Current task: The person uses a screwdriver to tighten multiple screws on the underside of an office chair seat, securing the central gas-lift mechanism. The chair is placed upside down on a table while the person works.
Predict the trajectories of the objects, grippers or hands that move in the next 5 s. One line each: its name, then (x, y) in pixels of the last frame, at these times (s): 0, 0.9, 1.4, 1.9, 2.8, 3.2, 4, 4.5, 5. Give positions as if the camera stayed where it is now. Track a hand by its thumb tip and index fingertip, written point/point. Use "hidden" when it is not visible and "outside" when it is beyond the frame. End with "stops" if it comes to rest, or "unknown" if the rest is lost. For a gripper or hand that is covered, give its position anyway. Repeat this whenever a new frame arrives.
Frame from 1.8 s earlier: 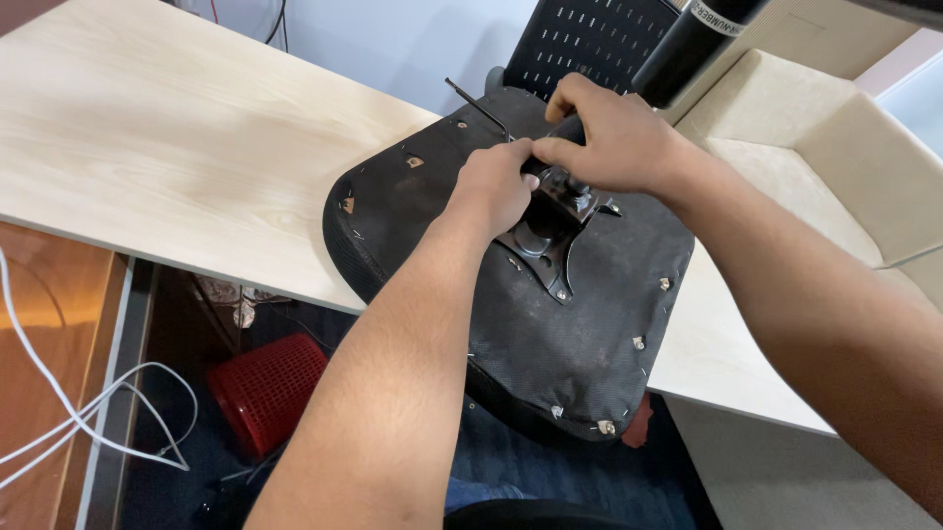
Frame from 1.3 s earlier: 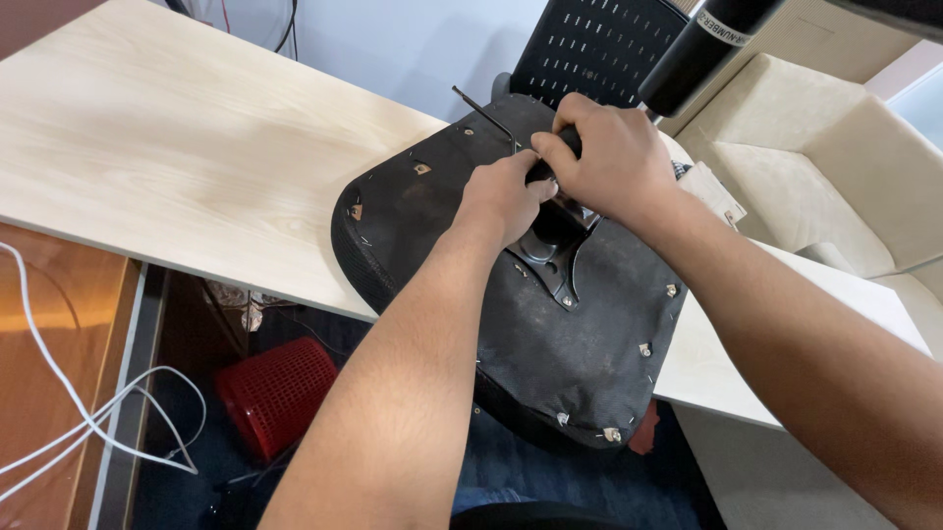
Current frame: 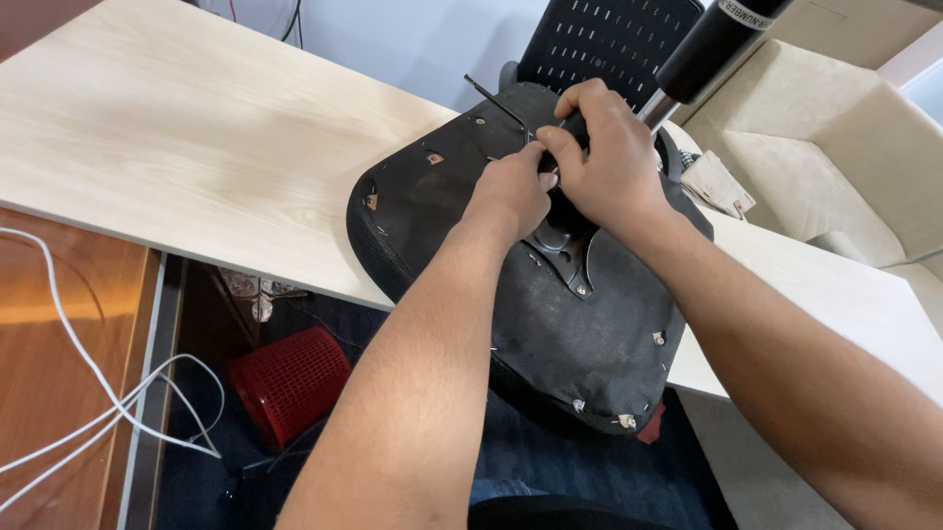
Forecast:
black-handled screwdriver: (557, 147) (559, 143) (572, 139) (580, 144) (578, 148) (569, 142) (567, 149) (567, 147) (571, 141)
left hand: (548, 177)/(545, 156) (559, 170)/(542, 140) (562, 170)/(548, 153) (570, 176)/(557, 158) (561, 175)/(560, 152) stops
right hand: (548, 132)/(568, 112) (564, 143)/(557, 124) (566, 134)/(580, 120) (576, 138)/(589, 124) (586, 144)/(590, 123) (575, 154)/(564, 124) (566, 147)/(569, 125) (572, 155)/(570, 127) (565, 144)/(579, 118)

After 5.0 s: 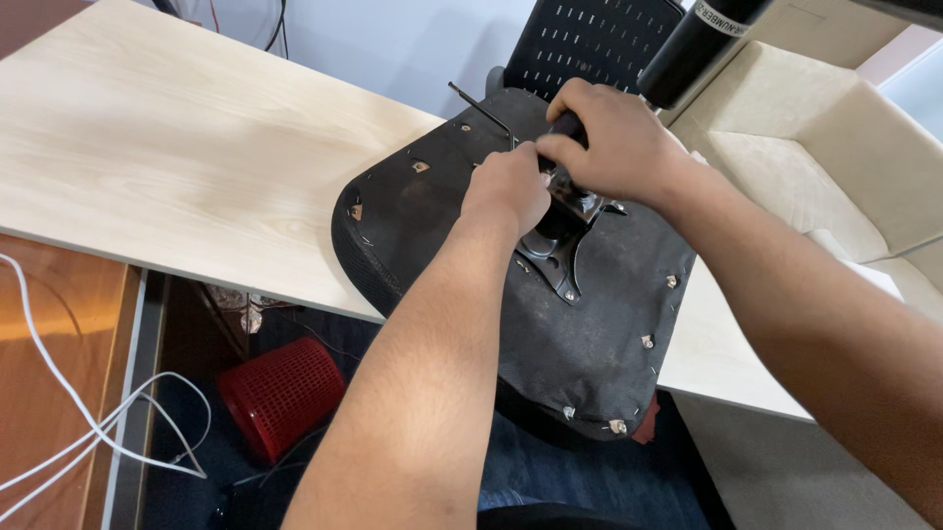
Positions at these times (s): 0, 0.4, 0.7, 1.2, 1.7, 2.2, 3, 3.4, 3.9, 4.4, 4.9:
black-handled screwdriver: (554, 141) (558, 139) (559, 140) (558, 156) (562, 163) (549, 168) (526, 171) (530, 169) (530, 168) (534, 167) (541, 174)
left hand: (544, 177)/(534, 164) (541, 179)/(534, 162) (542, 181)/(535, 163) (543, 181)/(546, 151) (543, 184)/(544, 168) (499, 224)/(494, 206) (472, 227)/(475, 219) (475, 225)/(475, 219) (477, 220)/(476, 218) (475, 215)/(475, 215) (470, 212)/(473, 214)
right hand: (547, 145)/(561, 118) (548, 145)/(571, 122) (553, 150)/(578, 133) (568, 141)/(579, 125) (583, 167)/(578, 125) (573, 164)/(565, 125) (540, 148)/(545, 125) (550, 151)/(551, 124) (543, 138)/(563, 125) (558, 153)/(560, 125) (556, 148)/(586, 144)

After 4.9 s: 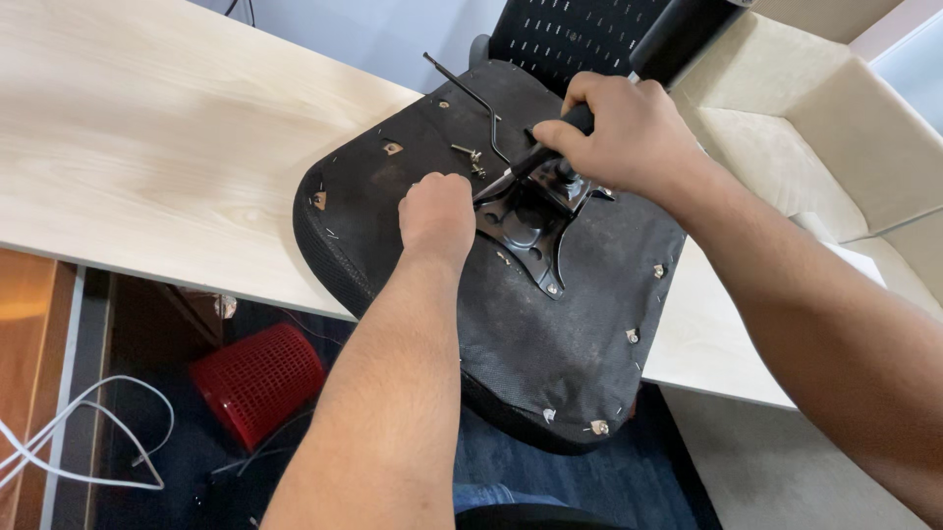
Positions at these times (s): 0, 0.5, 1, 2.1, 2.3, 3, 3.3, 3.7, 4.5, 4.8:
left hand: (453, 199)/(456, 201) (447, 203)/(444, 186) (477, 205)/(467, 195) (458, 200)/(461, 194) (462, 208)/(463, 195) (460, 213)/(464, 198) (459, 216)/(463, 201) (460, 217)/(463, 198) (516, 183)/(507, 167) (507, 185)/(505, 170)
right hand: (545, 133)/(577, 128) (554, 148)/(559, 122) (557, 153)/(554, 115) (547, 146)/(549, 118) (546, 146)/(554, 119) (530, 138)/(558, 117) (545, 145)/(542, 106) (536, 141)/(564, 131) (560, 157)/(566, 122) (548, 142)/(588, 149)

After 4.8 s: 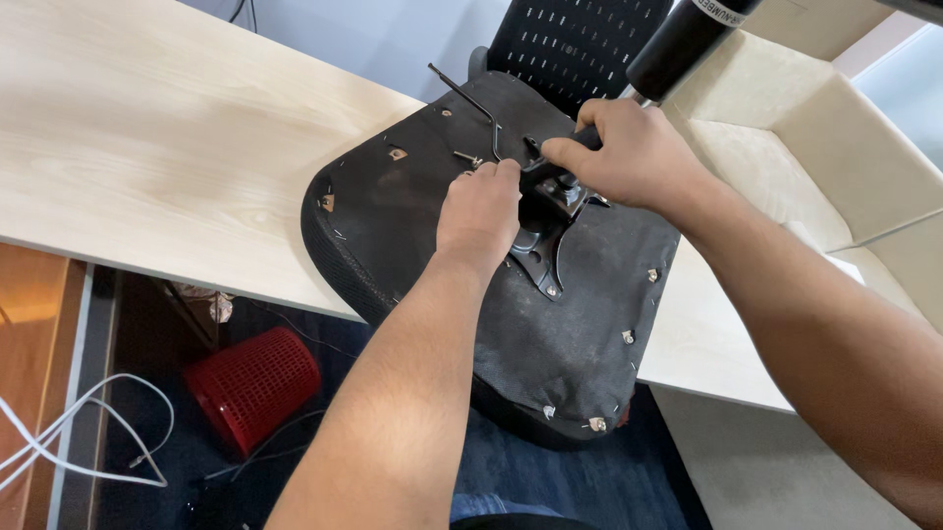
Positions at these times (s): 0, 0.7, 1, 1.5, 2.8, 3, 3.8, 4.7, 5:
black-handled screwdriver: (539, 171) (554, 152) (552, 171) (642, 234) (630, 217) (628, 214) (623, 220) (617, 224) (619, 228)
left hand: (511, 193)/(509, 178) (543, 184)/(535, 158) (510, 207)/(518, 165) (569, 257)/(576, 256) (552, 277)/(561, 254) (550, 279)/(559, 253) (550, 275)/(558, 253) (546, 274)/(554, 253) (552, 267)/(556, 257)
right hand: (553, 152)/(590, 158) (558, 165)/(567, 140) (567, 148)/(599, 168) (663, 218)/(677, 214) (654, 214)/(640, 185) (645, 211)/(631, 180) (633, 205)/(636, 187) (623, 216)/(631, 197) (630, 203)/(646, 199)

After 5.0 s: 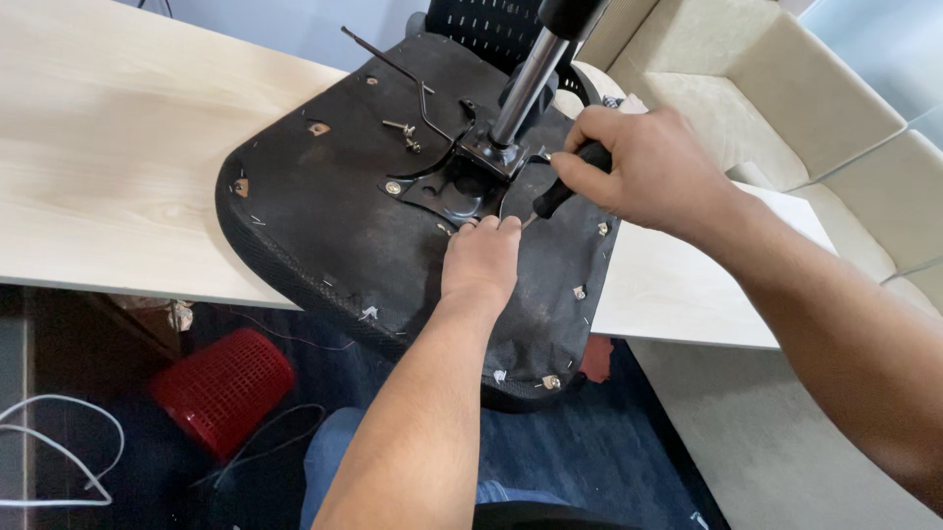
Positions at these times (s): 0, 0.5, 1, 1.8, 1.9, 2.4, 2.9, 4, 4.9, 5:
black-handled screwdriver: (558, 193) (569, 194) (580, 213) (610, 233) (617, 225) (552, 218) (515, 199) (510, 216) stops
left hand: (505, 243)/(509, 232) (510, 236)/(510, 231) (496, 242)/(502, 235) (507, 247)/(502, 240) (499, 233)/(495, 221) (417, 199)/(409, 173) (432, 213)/(438, 179) (474, 215)/(476, 194) stops
right hand: (565, 164)/(584, 159) (579, 175)/(594, 147) (583, 193)/(620, 187) (639, 203)/(648, 222) (657, 193)/(656, 216) (584, 203)/(584, 213) (529, 208)/(546, 180) (532, 223)/(544, 209) (528, 210)/(539, 198) (535, 205)/(542, 207)

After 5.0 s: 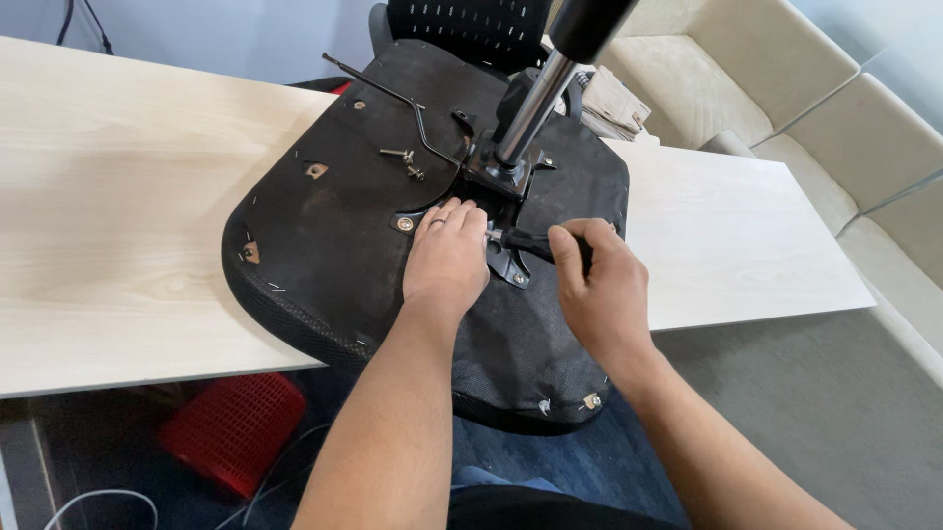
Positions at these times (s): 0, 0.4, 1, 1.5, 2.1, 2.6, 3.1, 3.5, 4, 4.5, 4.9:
right hand: (556, 235)/(562, 234) (561, 236)/(568, 230) (561, 230)/(570, 231) (563, 236)/(569, 238) (560, 260)/(564, 225) (560, 263)/(568, 229) (557, 259)/(567, 233) (564, 254)/(565, 219) (559, 253)/(564, 224) (566, 229)/(575, 215) (565, 222)/(572, 222)

